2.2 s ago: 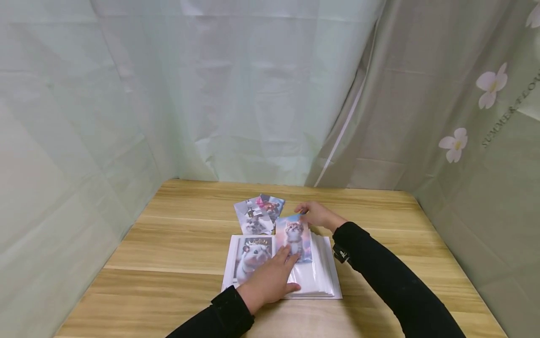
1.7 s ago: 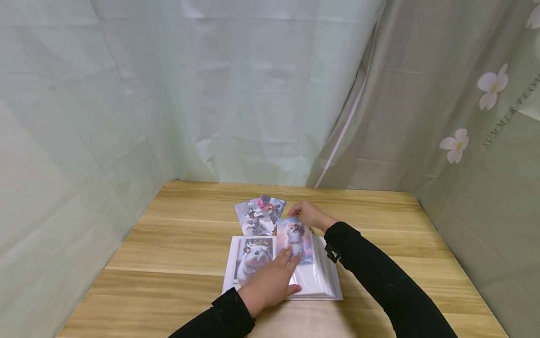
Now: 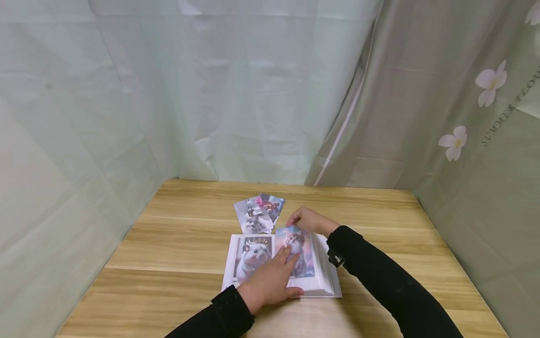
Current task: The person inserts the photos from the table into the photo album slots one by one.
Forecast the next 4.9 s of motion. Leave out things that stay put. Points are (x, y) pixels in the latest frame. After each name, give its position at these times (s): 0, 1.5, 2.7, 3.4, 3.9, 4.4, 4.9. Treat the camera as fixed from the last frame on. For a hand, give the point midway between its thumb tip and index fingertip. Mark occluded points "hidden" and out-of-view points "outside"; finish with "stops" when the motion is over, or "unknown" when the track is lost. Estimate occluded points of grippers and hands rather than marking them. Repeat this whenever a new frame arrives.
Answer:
pink and blue kitten photo: (295, 252) (297, 259) (284, 231) hidden hidden hidden hidden
left hand: (292, 274) (293, 273) (276, 255) (239, 267) (234, 276) unknown
right hand: (282, 227) (282, 231) (291, 214) (291, 216) (285, 216) (282, 208) (271, 188)

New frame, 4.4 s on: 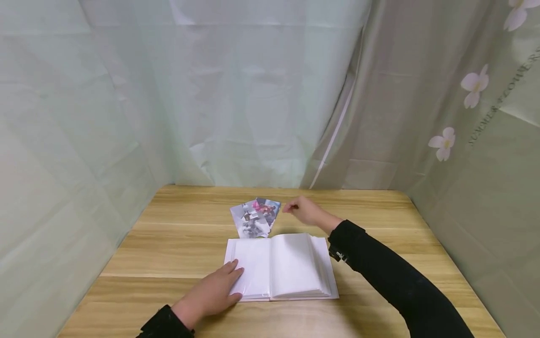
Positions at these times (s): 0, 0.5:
right hand: (278, 212) (267, 192)

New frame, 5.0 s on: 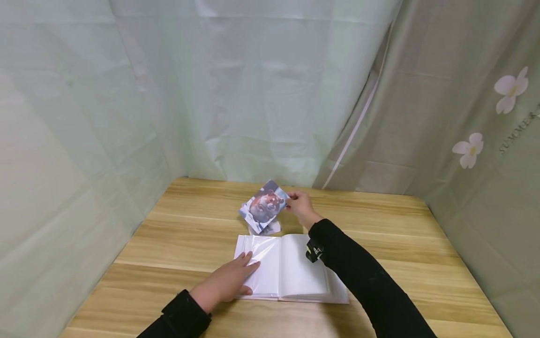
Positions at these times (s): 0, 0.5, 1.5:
gray photo of reddish-brown animal: (265, 207) (264, 216) (266, 222)

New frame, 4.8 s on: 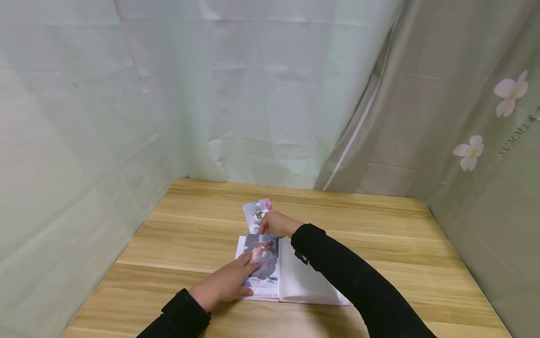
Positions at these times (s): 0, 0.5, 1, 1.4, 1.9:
right hand: (255, 235) (254, 237) (253, 240) (253, 236) (260, 212)

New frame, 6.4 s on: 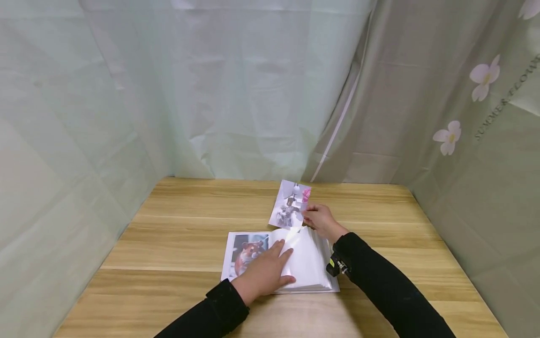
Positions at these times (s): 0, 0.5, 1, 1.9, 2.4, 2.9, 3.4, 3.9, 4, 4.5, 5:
lavender animal photo with pink flower: (290, 205) (291, 207) (288, 208) (288, 209) (290, 219) (290, 224) (290, 226) (290, 226) (290, 226) (292, 236) (294, 245)
right hand: (294, 213) (297, 210) (293, 209) (292, 211) (295, 220) (294, 222) (293, 206) (280, 206) (280, 206) (280, 214) (283, 222)

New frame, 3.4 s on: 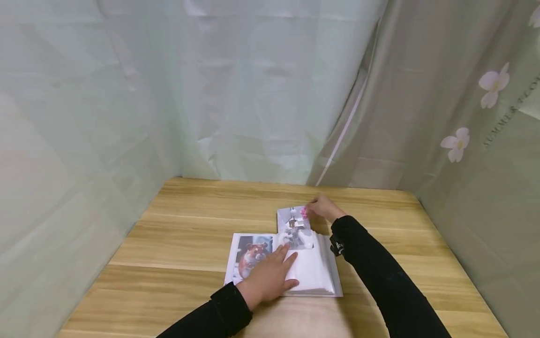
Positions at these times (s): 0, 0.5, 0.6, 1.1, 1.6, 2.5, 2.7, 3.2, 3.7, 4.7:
lavender animal photo with pink flower: (294, 228) (295, 229) (294, 229) (296, 238) (298, 248) (298, 250) (298, 252) (298, 258) stops
right hand: (298, 209) (285, 208) (285, 209) (285, 216) (287, 224) (283, 225) (283, 226) (282, 230) (282, 232) (303, 227)

